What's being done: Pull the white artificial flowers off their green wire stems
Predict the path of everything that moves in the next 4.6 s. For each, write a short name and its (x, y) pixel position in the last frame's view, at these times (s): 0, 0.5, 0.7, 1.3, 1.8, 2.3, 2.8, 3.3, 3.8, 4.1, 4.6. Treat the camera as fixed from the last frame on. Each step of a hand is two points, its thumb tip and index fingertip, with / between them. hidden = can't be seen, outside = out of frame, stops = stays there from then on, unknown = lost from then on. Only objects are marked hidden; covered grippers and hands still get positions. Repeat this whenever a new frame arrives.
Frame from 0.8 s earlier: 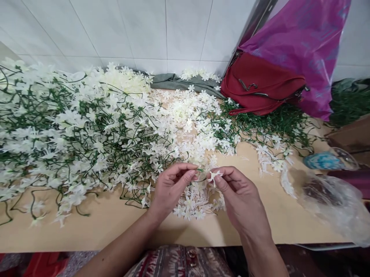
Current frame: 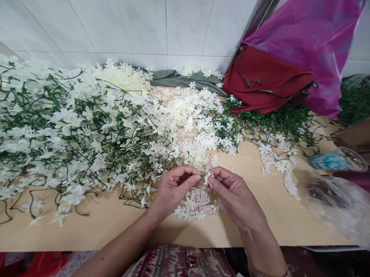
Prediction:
white artificial flower: (207, 178) (203, 179) (202, 178) (203, 176) (203, 173) (200, 174) hidden hidden hidden hidden hidden
tangled clump of green stems: (225, 129) (225, 129) (225, 129) (225, 129) (225, 129) (225, 129) (225, 129) (225, 129) (230, 132) (235, 134) (241, 138)
left hand: (201, 177)/(201, 177) (200, 176)/(200, 179) (199, 176)/(200, 179) (199, 173)/(199, 175) (197, 172)/(199, 172) (198, 174)/(200, 178) (150, 150)/(113, 119) (199, 174)/(207, 165) (200, 173)/(206, 175) (189, 165)/(191, 165) (193, 166)/(188, 165)
right hand: (207, 177)/(206, 181) (203, 176)/(205, 181) (202, 175)/(204, 180) (204, 173)/(204, 174) (204, 172)/(205, 170) (199, 175)/(204, 176) (227, 172)/(224, 174) (227, 158)/(227, 158) (230, 147)/(230, 147) (260, 145)/(261, 148) (280, 161)/(271, 163)

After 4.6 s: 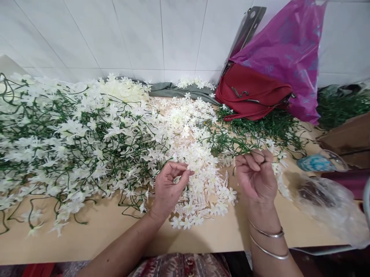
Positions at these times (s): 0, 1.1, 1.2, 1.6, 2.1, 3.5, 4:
tangled clump of green stems: (228, 144) (219, 143) stops
white artificial flower: hidden (203, 163) (205, 162) (202, 164) (192, 167) (189, 166) (192, 167)
left hand: (189, 171)/(184, 170) (186, 169)/(189, 168) (187, 169)/(190, 167) stops
right hand: (263, 163)/(258, 166) (208, 166)/(207, 168) (210, 164)/(210, 166) (207, 165)/(208, 163) (197, 170)/(196, 174) (194, 169)/(196, 176) (196, 168)/(199, 176)

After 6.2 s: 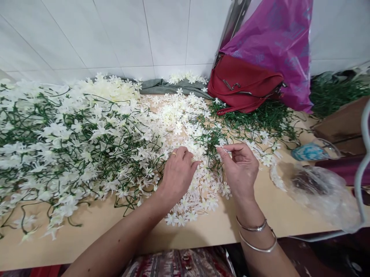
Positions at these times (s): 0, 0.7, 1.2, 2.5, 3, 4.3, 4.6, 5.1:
white artificial flower: (220, 148) (211, 152) (204, 158) (230, 146) (228, 145) (213, 153) stops
green wire stem: hidden hidden hidden hidden (204, 143) (191, 163) (186, 164) (192, 162)
left hand: (195, 161)/(193, 160) (185, 159)/(184, 158) (186, 160)/(185, 162) (191, 160)/(200, 151) (204, 144)/(204, 144) (193, 158)/(186, 156) (185, 158)/(181, 155) (192, 159)/(190, 150)
right hand: (219, 148)/(224, 150) (208, 153)/(211, 151) (202, 159)/(205, 158) (227, 148)/(232, 151) (227, 147)/(233, 148) (212, 155)/(215, 156) stops

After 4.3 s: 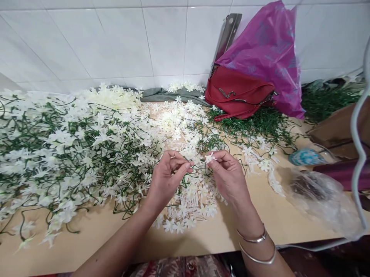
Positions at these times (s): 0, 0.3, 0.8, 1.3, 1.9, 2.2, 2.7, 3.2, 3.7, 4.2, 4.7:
white artificial flower: (209, 158) (208, 160) (209, 160) (205, 166) (200, 168) (199, 168) (189, 170) (188, 171) (190, 170) hidden hidden
green wire stem: (188, 168) (184, 169) (189, 167) (191, 170) (190, 174) (190, 175) (186, 175) stops
left hand: (190, 163)/(183, 161) (183, 163)/(178, 160) (189, 164)/(187, 155) (189, 169)/(191, 165) (192, 168)/(193, 171) (192, 170)/(193, 172) (185, 171)/(187, 174) (185, 171)/(187, 175) (186, 171)/(187, 174) (175, 178)/(177, 181) (181, 181)/(189, 173)
right hand: (208, 160)/(212, 161) (207, 162)/(210, 163) (208, 161)/(212, 163) (203, 167)/(205, 165) (199, 169)/(200, 167) (197, 169)/(198, 168) (189, 170)/(191, 171) (187, 171)/(189, 172) (190, 169)/(192, 168) (206, 158)/(203, 159) (209, 160)/(210, 162)

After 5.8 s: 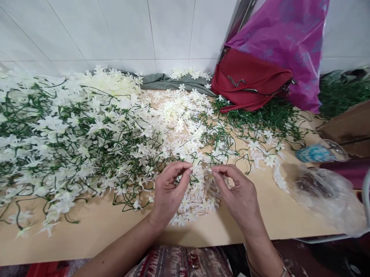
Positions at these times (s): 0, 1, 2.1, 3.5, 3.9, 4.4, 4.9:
green wire stem: (182, 176) (180, 174) (183, 173) (186, 168) (192, 177) (189, 173) (193, 169)
white artificial flower: (209, 169) (210, 169) (194, 166) (209, 166) (206, 181) (203, 172) (213, 172)
left hand: (189, 171)/(192, 167) (189, 169)/(188, 164) (192, 170)/(192, 167) (185, 163)/(186, 157) (192, 167)/(197, 164) (196, 173)/(199, 163) (189, 167)/(196, 167)
right hand: (215, 172)/(211, 172) (216, 171)/(215, 172) (199, 171)/(198, 172) (208, 166)/(212, 162) (206, 181)/(199, 168) (198, 172)/(199, 173) (213, 171)/(214, 170)

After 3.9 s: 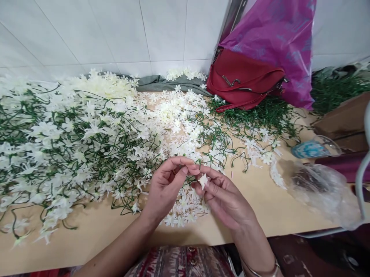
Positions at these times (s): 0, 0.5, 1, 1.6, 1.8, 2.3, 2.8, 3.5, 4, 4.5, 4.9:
green wire stem: (189, 178) (186, 173) (190, 169) (197, 177) (198, 175) (200, 176) (198, 177) hidden hidden hidden hidden
white artificial flower: (203, 181) (200, 173) (209, 171) (206, 176) (206, 177) (207, 177) (203, 177) (195, 176) (198, 173) (199, 174) (198, 170)
left hand: (189, 167)/(193, 164) (193, 173)/(196, 164) (186, 168)/(193, 168) (196, 176)/(198, 174) (194, 176)/(200, 175) (194, 176)/(199, 180) (197, 179)/(198, 186) (194, 176)/(190, 189) (195, 177)/(196, 185) (195, 175)/(193, 187) (193, 174)/(195, 183)
right hand: (202, 181)/(196, 169) (195, 173)/(196, 173) (209, 171)/(211, 170) (208, 174)/(209, 171) (208, 174)/(210, 173) (209, 174)/(211, 174) (203, 176)/(204, 178) (195, 175)/(197, 179) (200, 172)/(200, 174) (197, 173)/(199, 177) (203, 170)/(204, 171)

